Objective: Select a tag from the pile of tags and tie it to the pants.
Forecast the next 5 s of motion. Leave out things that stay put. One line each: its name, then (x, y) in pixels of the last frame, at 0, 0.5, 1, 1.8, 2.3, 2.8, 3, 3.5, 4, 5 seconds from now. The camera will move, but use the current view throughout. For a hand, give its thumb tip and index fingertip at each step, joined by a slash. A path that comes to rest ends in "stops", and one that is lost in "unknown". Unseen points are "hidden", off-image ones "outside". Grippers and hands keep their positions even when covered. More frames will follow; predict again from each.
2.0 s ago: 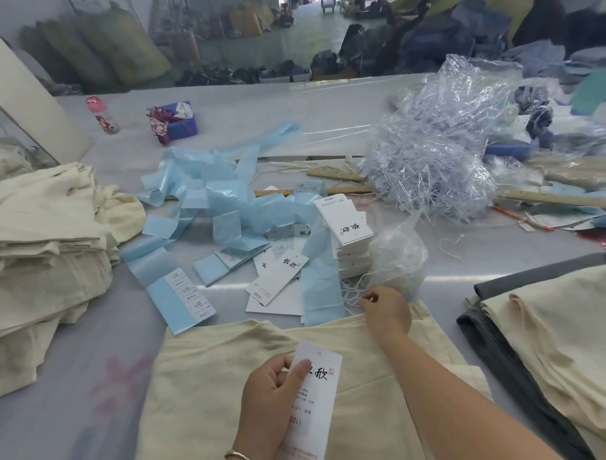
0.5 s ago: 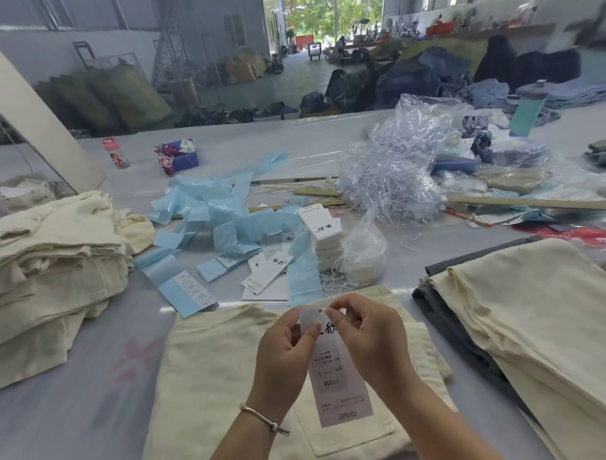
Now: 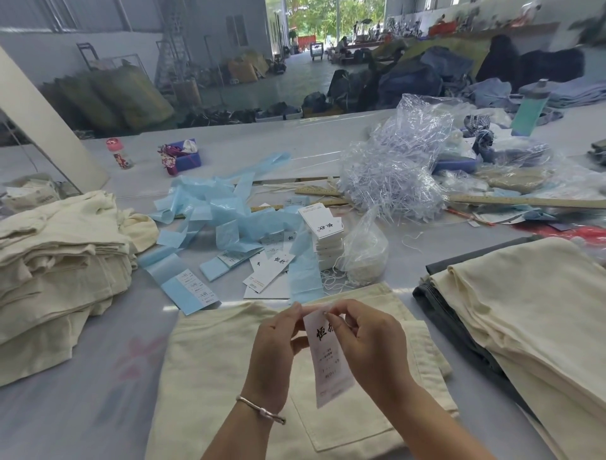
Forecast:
white printed hang tag: (329, 357) (357, 368) (347, 375) hidden hidden (454, 360) (451, 355) (450, 368) (459, 367) (472, 382)
thin white tag string: (322, 312) (335, 310) (348, 308) (389, 309) (418, 337) hidden hidden hidden hidden hidden
left hand: (301, 304)/(329, 308) (332, 312)/(336, 313) (341, 315)/(341, 318) (370, 297)/(376, 305) (414, 340)/(412, 334) (446, 407)/(431, 412) (435, 398)/(441, 399) (420, 397)/(429, 392) (395, 360)/(402, 367) (411, 387)/(418, 391)
right hand: (328, 315)/(328, 316) (345, 313)/(342, 317) (378, 317)/(367, 285) (455, 331)/(429, 294) (425, 329)/(429, 339) (455, 387)/(454, 388) (444, 391)/(452, 397) (432, 395)/(432, 392) (459, 387)/(456, 384) (422, 391)/(416, 397)

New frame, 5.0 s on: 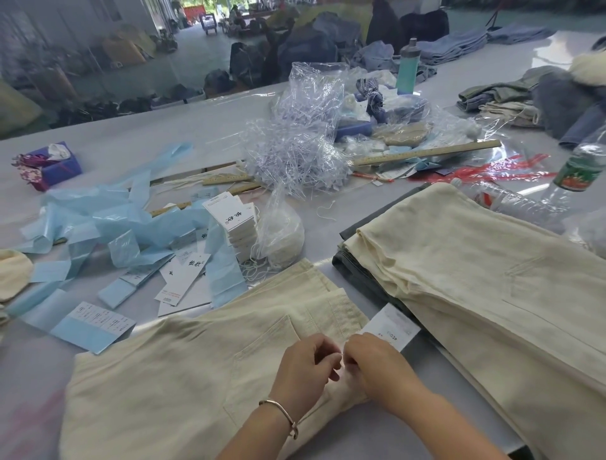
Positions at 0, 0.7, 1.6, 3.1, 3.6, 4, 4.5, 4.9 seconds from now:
white printed hang tag: (386, 332) hidden (355, 369) (365, 375) (378, 365) (380, 369) (370, 376) hidden
beige pants with plain pocket: (216, 372) (216, 372) (216, 372) (216, 372) (216, 372) (216, 372) (212, 398) (196, 402)
left hand: (335, 356)/(340, 359) (352, 346)/(350, 351) (350, 345)/(351, 348) (354, 343)/(349, 347) (349, 346)/(339, 346) (342, 342)/(328, 341) (133, 430)/(62, 459) (91, 392)/(52, 399)
right hand: (347, 355)/(343, 362) (350, 343)/(350, 341) (350, 347)/(346, 341) (350, 347)/(349, 341) (347, 348)/(345, 344) (350, 341)/(351, 332) (288, 344)/(323, 273) (293, 326)/(295, 282)

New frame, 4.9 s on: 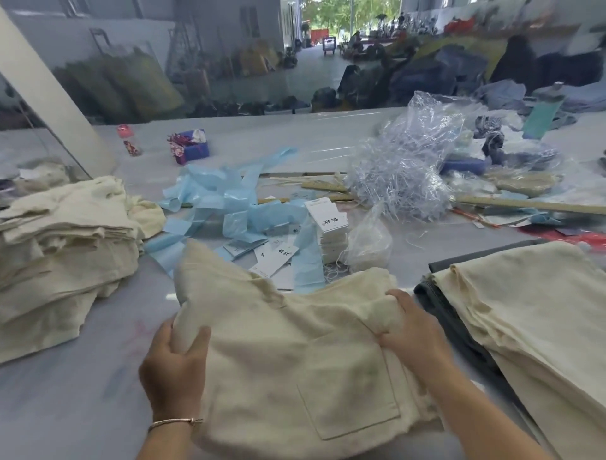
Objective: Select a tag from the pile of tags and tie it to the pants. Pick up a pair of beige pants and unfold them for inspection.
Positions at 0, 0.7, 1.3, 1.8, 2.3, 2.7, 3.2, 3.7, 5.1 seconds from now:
beige pants with plain pocket: (298, 360) outside outside (498, 307) stops
beige pants with riveted pocket: (62, 209) (62, 209) (62, 209) (62, 209) (62, 209) (45, 206) (30, 194) (75, 270) (43, 330)
left hand: (209, 324)/(183, 319) outside (563, 346)/(547, 341) (433, 290)/(441, 292) (6, 236)/(5, 230) outside outside outside outside

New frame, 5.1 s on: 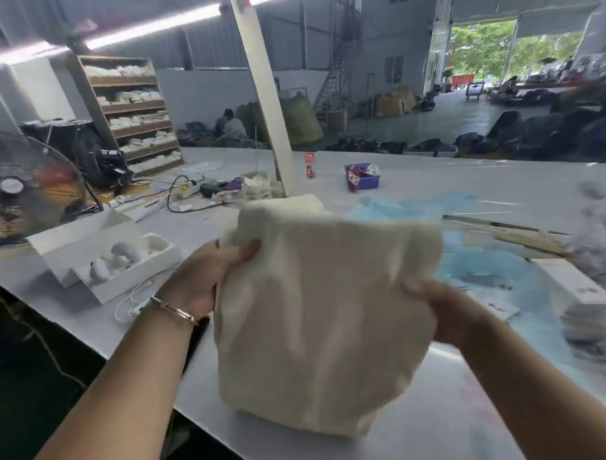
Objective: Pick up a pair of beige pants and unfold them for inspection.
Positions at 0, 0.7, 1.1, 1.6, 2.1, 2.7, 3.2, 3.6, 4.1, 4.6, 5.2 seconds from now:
beige pants with riveted pocket: (322, 318) outside outside outside outside outside outside outside outside outside outside
left hand: (257, 243)/(270, 243) (385, 332)/(311, 276) outside/(554, 384) outside (525, 232)/(521, 238) (470, 453)/(462, 425) outside outside outside outside outside
right hand: (403, 287)/(365, 283) outside outside outside outside outside/(512, 444) outside outside outside outside outside

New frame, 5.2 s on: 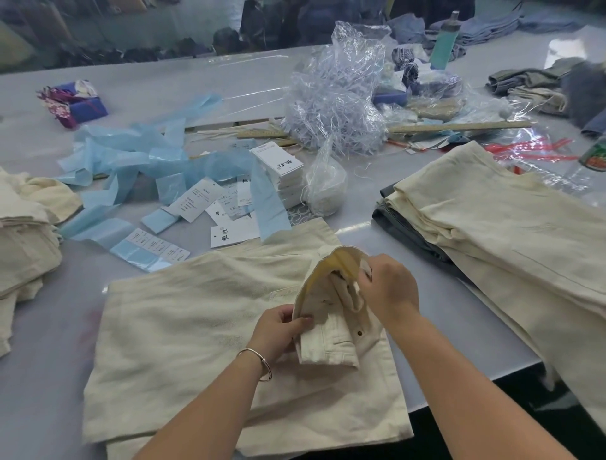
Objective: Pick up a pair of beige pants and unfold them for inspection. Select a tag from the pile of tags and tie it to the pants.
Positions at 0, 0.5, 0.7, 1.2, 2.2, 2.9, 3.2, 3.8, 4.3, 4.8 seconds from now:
beige pants with riveted pocket: (241, 349) (242, 348) (243, 348) (242, 348) (234, 284) stops
blue label backing strip: (142, 247) (142, 247) (142, 247) (142, 247) (135, 246) (119, 230) (97, 247) (89, 244) (87, 239) (44, 216)
small white sticker label: hidden hidden hidden hidden hidden (144, 239) (130, 261) (131, 263) (114, 257) (157, 240)
left hand: (311, 321)/(311, 321) (310, 321)/(311, 319) (310, 321)/(311, 321) (314, 320)/(319, 320) (152, 295)/(160, 291) (114, 251)/(95, 244) (116, 256)/(92, 238) (114, 252)/(103, 240) (114, 257)/(113, 246) (141, 235)/(143, 240)
right hand: (365, 266)/(374, 283) (355, 298)/(350, 307) (349, 309)/(344, 319) (359, 291)/(371, 304) (158, 262)/(179, 241) (148, 230)/(143, 217) (136, 255)/(124, 239) (127, 251)/(124, 245) (120, 252)/(117, 250) (165, 233)/(162, 231)

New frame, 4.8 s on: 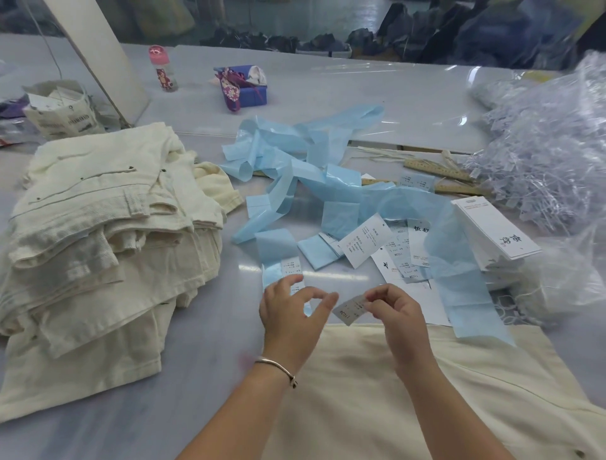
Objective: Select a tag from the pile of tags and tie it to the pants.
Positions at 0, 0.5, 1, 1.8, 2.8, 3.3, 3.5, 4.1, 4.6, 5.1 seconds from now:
blue label backing strip: (282, 275) (286, 287) stops
small white sticker label: (352, 308) (348, 298) (345, 294) (345, 274) (345, 222) (320, 223) (321, 226) (312, 228) (294, 225) (357, 273)
white printed hang tag: hidden hidden hidden hidden (392, 326) (365, 334) (369, 335) (340, 309) (343, 351) (401, 400)
white printed hang tag: (426, 302) (408, 301) (406, 304) (406, 308) (395, 328) (369, 344) (374, 345) (373, 328) (412, 283) (467, 319)
left hand: (333, 293)/(328, 296) (340, 296)/(338, 297) (339, 303)/(335, 296) (349, 313)/(341, 278) (393, 298)/(347, 234) (382, 295)/(325, 230) (383, 297)/(327, 233) (345, 292)/(316, 236) (333, 289)/(297, 234) (423, 370)/(357, 277)
right hand: (363, 302)/(363, 301) (394, 311)/(400, 276) (385, 316)/(390, 284) (390, 324)/(388, 287) (391, 285)/(391, 283) (374, 323)/(365, 299) (373, 323)/(367, 293) (383, 310)/(373, 292) (418, 288)/(413, 270) (413, 390)/(411, 363)

